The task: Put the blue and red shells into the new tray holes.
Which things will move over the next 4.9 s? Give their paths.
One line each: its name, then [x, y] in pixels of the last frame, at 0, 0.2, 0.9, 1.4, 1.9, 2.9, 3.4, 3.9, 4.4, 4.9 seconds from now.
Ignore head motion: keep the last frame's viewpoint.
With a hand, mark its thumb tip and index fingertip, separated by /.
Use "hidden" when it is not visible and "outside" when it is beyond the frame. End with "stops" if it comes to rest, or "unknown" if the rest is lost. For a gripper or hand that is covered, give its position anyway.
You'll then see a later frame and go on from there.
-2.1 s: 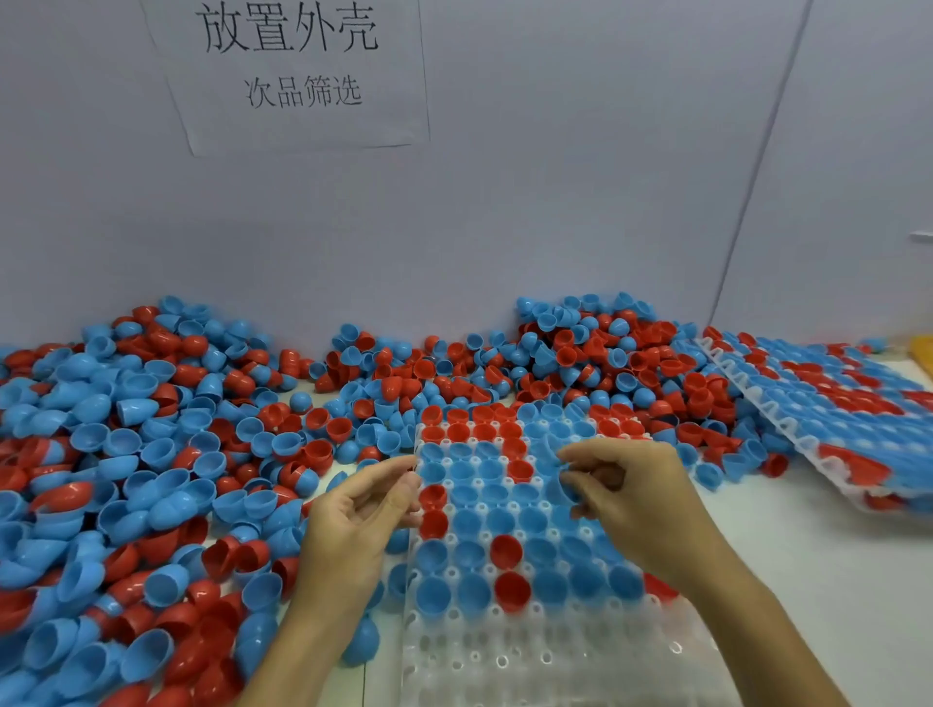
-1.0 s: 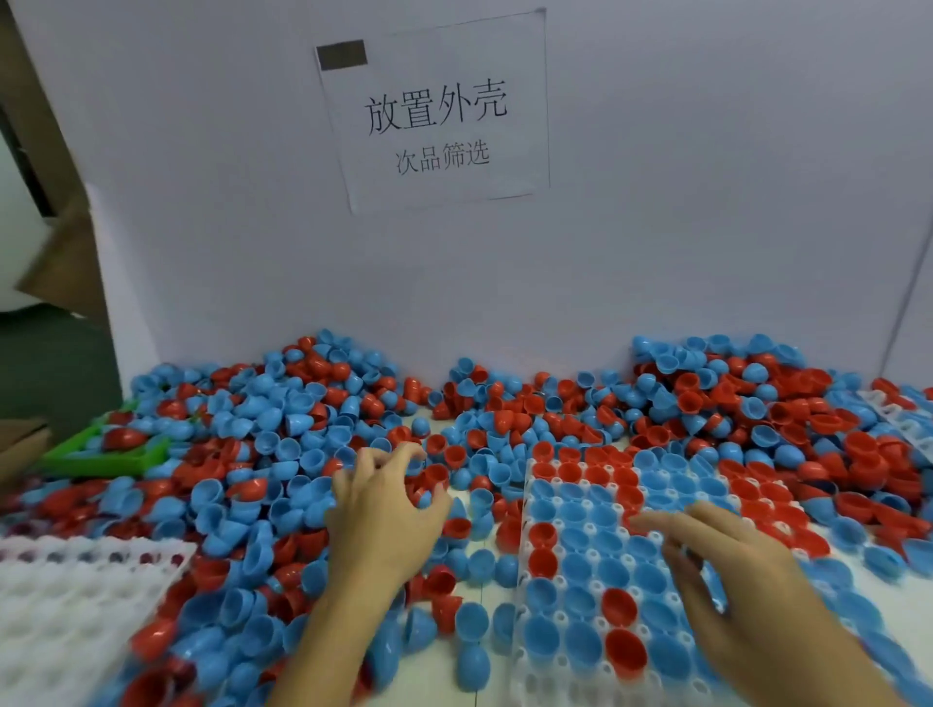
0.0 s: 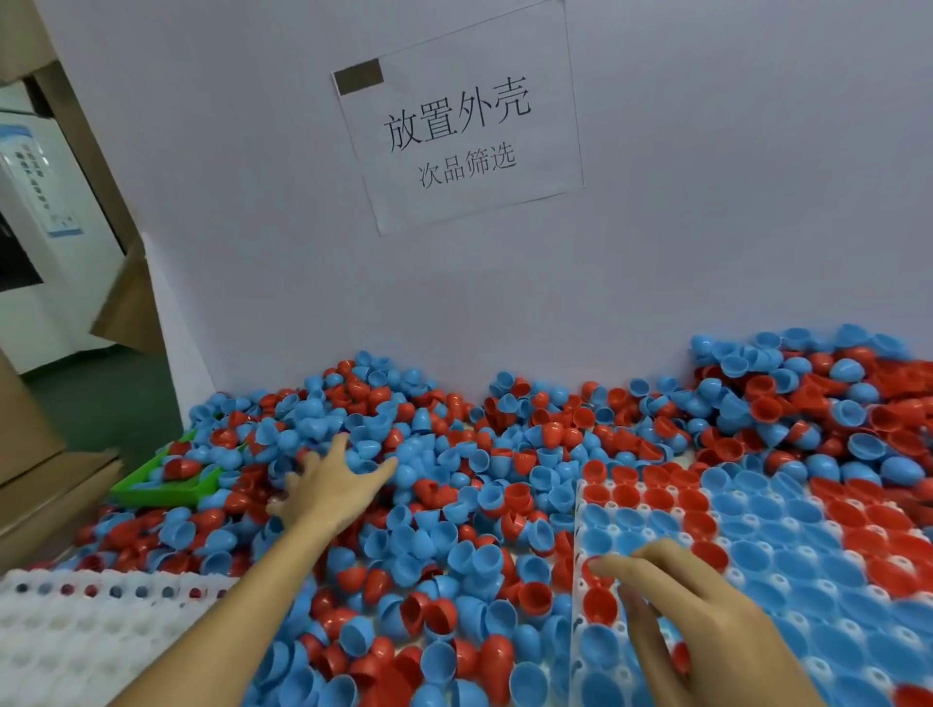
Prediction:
handful of blue and red shells: hidden hidden hidden [432, 467] [413, 481] [509, 561] [506, 562] [510, 559] [507, 563] [503, 558]
blue two-cup shell: hidden hidden hidden hidden hidden [563, 560] [552, 559] [559, 558] [573, 613] [590, 659]
left hand: [397, 456]/[343, 432] [441, 453]/[400, 411] [460, 506]/[450, 491] [459, 485]/[443, 459] [430, 455]/[426, 445] [549, 568]/[533, 525] [544, 558]/[527, 530] [546, 548]/[528, 517] [542, 538]/[521, 524] [536, 535]/[512, 521]
right hand: [614, 619]/[577, 589] [610, 623]/[576, 594] [600, 657]/[562, 608] [595, 661]/[560, 612] [599, 662]/[563, 620] [579, 605]/[566, 547] [584, 606]/[582, 604] [581, 591]/[579, 553] [585, 594]/[553, 587] [589, 656]/[591, 663]

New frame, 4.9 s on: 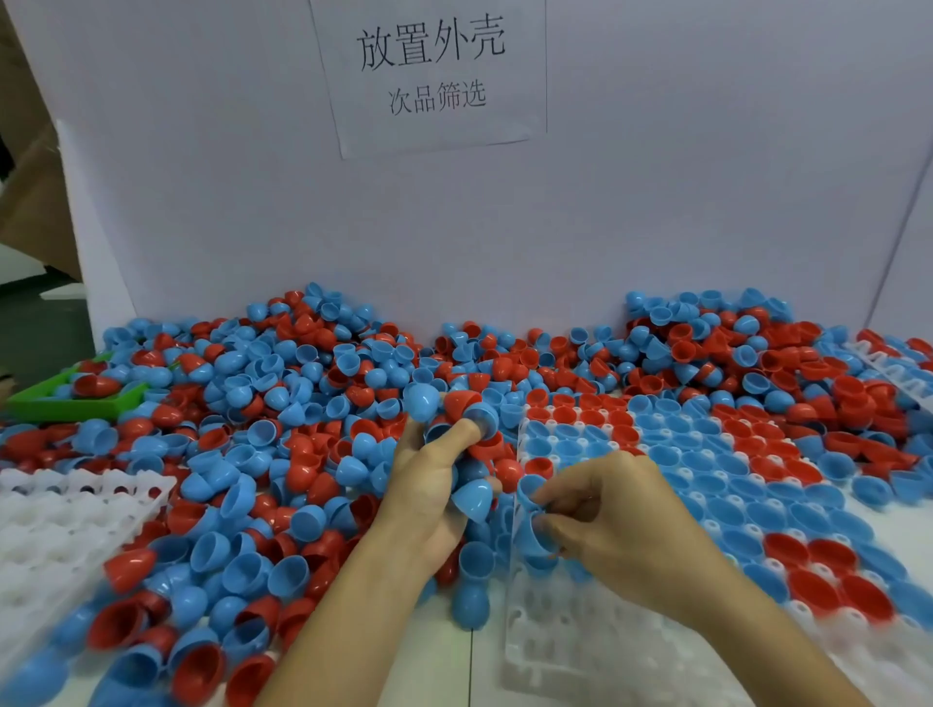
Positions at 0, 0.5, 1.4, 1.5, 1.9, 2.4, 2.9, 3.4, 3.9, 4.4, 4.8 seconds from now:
handful of blue and red shells: [459, 440] [455, 439] [504, 460] [507, 460] [507, 464] [507, 472] [510, 477] [498, 469] [501, 470] [499, 466] [491, 461]
blue two-cup shell: [535, 513] [544, 617] stops
red two-cup shell: hidden hidden hidden hidden hidden hidden hidden [533, 451] [551, 443] [578, 425] [547, 446]
left hand: [491, 420]/[470, 407] [484, 417]/[463, 406] [556, 461]/[535, 421] [565, 456]/[548, 424] [552, 444]/[545, 427] [536, 435]/[550, 431] [548, 443]/[549, 430] [513, 415]/[535, 429] [526, 417]/[524, 416] [517, 412]/[510, 404] [504, 409]/[499, 406]
right hand: [532, 519]/[534, 522] [537, 607]/[532, 596] [529, 457]/[540, 437] [542, 444]/[542, 442] [552, 434]/[545, 440] [560, 432]/[555, 426] [572, 444]/[537, 415] [546, 459]/[556, 446] [533, 459]/[539, 427] [545, 442]/[565, 458] [523, 474]/[522, 484]

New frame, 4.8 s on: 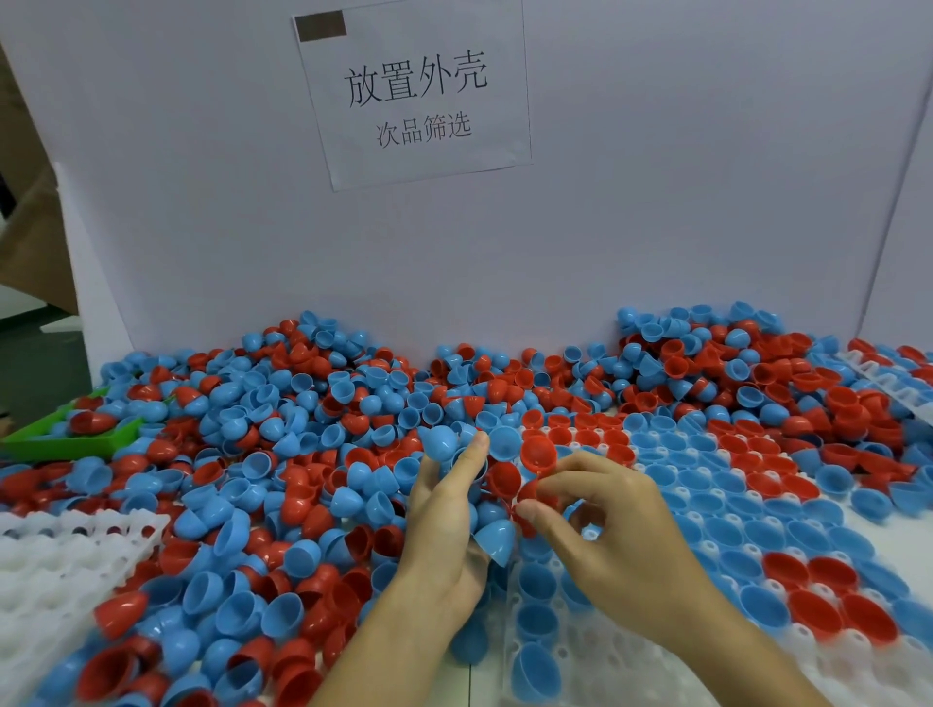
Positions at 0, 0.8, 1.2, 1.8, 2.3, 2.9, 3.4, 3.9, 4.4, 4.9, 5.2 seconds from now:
red two-cup shell: [536, 474] [537, 494] [537, 499] [537, 506] [531, 492] [601, 586] [580, 656] stops
blue two-cup shell: hidden hidden hidden hidden hidden hidden hidden [501, 443] [543, 474] [527, 472] [536, 466]
left hand: [495, 436]/[491, 432] [508, 440]/[501, 432] [508, 438]/[505, 427] [513, 442]/[519, 438] [512, 436]/[545, 450] [499, 435]/[510, 437] [495, 433]/[504, 435] [504, 434]/[513, 433] [527, 450]/[530, 442] [511, 454]/[509, 441] [507, 453]/[501, 442]
right hand: [515, 501]/[515, 512] [538, 504]/[531, 481] [541, 511]/[523, 471] [534, 516]/[503, 490] [527, 506]/[511, 482] [586, 589]/[604, 601] [569, 638]/[597, 638] [527, 461]/[523, 445] [566, 461]/[570, 465] [519, 479]/[523, 457] [535, 466]/[537, 449]

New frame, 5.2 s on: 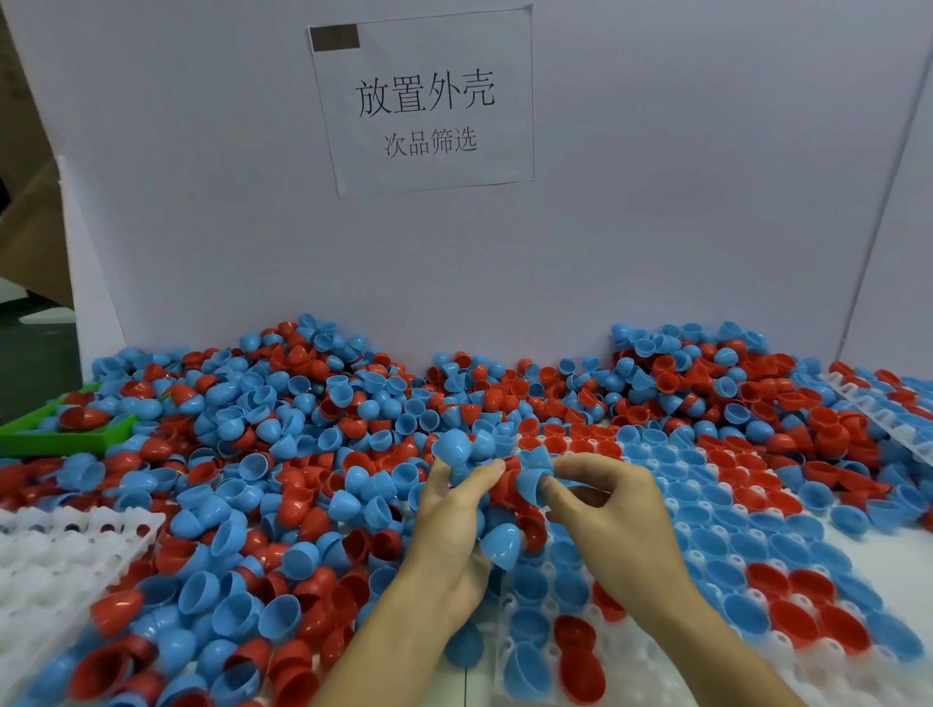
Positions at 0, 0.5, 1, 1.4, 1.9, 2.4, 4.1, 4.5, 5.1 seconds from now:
handful of blue and red shells: [487, 496] [477, 491] [481, 487] [483, 490] [485, 491] [487, 501] [472, 491] [469, 488] [476, 495]
blue two-cup shell: [535, 475] [570, 471] [631, 613] [622, 665] [628, 658] stops
red two-cup shell: hidden [498, 484] [502, 479] [502, 480] [507, 483] [519, 474] hidden [331, 273] hidden
left hand: [507, 461]/[501, 450] [495, 459]/[485, 444] [495, 454]/[487, 441] [497, 457]/[490, 444] [501, 459]/[492, 447] [511, 451]/[506, 446] [482, 455]/[478, 443] [486, 460]/[475, 439] [483, 457]/[486, 430]
right hand: [534, 475]/[535, 458] [576, 470]/[576, 469] [619, 599]/[623, 603] [613, 651]/[618, 632] [608, 604]/[602, 602] [503, 468]/[505, 441] unknown

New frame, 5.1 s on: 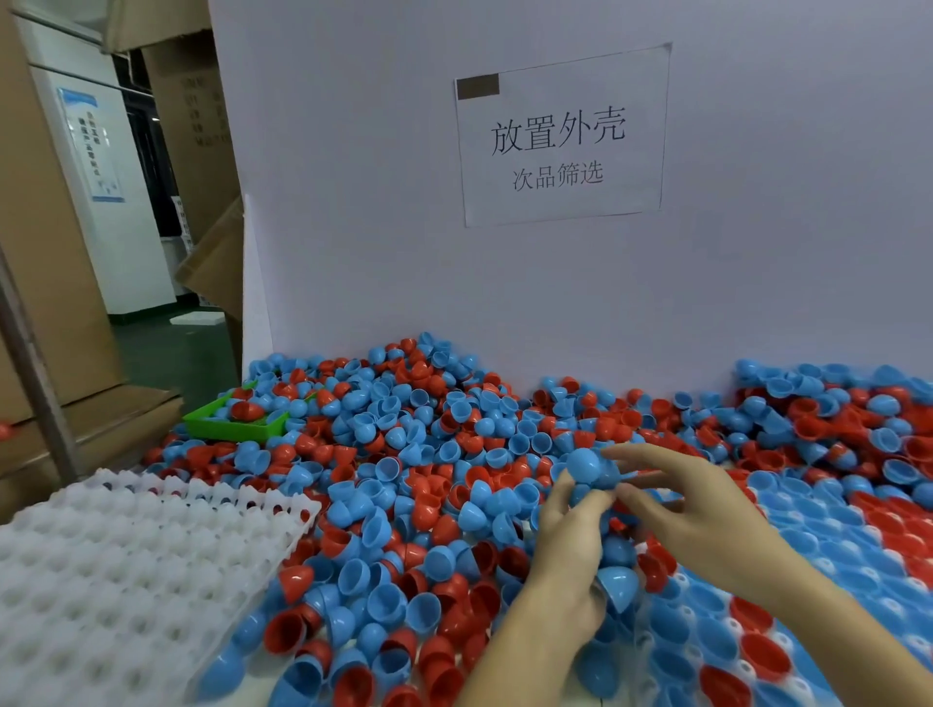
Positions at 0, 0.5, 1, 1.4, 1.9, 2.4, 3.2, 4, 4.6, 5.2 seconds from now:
handful of blue and red shells: [608, 525] [634, 539] [624, 536] [613, 533] [613, 534] [615, 534] [620, 534] [646, 553] [634, 545] [629, 543]
blue two-cup shell: [590, 468] [635, 470] [713, 453] [660, 508] [652, 515] [742, 526] outside outside stops
left hand: [616, 488]/[620, 461] [652, 510]/[649, 472] [653, 495]/[632, 471] [634, 490]/[616, 473] [631, 489]/[616, 473] [640, 492]/[618, 472] [644, 491]/[622, 472] [680, 494]/[662, 484] [672, 500]/[648, 482] [659, 496]/[635, 477]
right hand: [613, 485]/[593, 449] [643, 502]/[654, 497] [686, 467]/[674, 464] [671, 507]/[643, 502] [651, 529]/[641, 506] [746, 532]/[737, 533] outside [655, 510]/[647, 471] [689, 470]/[662, 462] [664, 465]/[646, 475]

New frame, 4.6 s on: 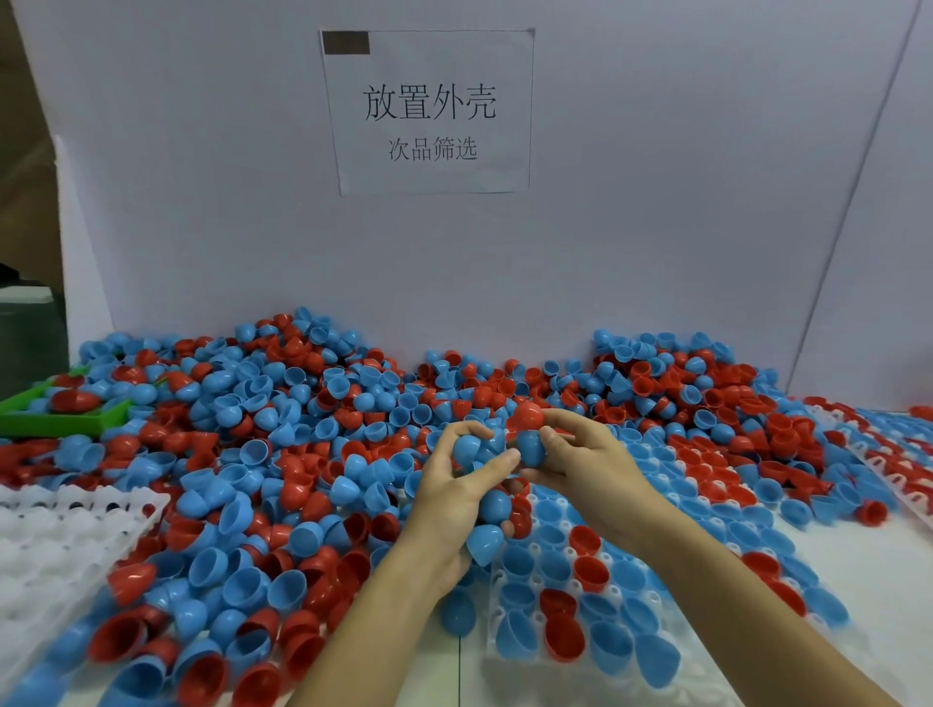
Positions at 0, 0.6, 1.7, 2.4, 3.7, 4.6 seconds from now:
handful of blue and red shells: [488, 496] [485, 495] [439, 479] [465, 491] [469, 502] [469, 500]
red and blue shell: [528, 434] [516, 440] [203, 300] hidden hidden hidden
blue two-cup shell: hidden hidden hidden [464, 437] [515, 427] [695, 640]
left hand: [521, 452]/[501, 439] [511, 450]/[491, 436] [447, 435]/[440, 431] [477, 441]/[482, 415] [496, 452]/[480, 437] [491, 449]/[481, 432]
right hand: [538, 426]/[515, 420] [516, 422]/[502, 433] [428, 398]/[411, 364] [474, 434]/[463, 416] [523, 432]/[510, 420] [676, 631]/[681, 626]

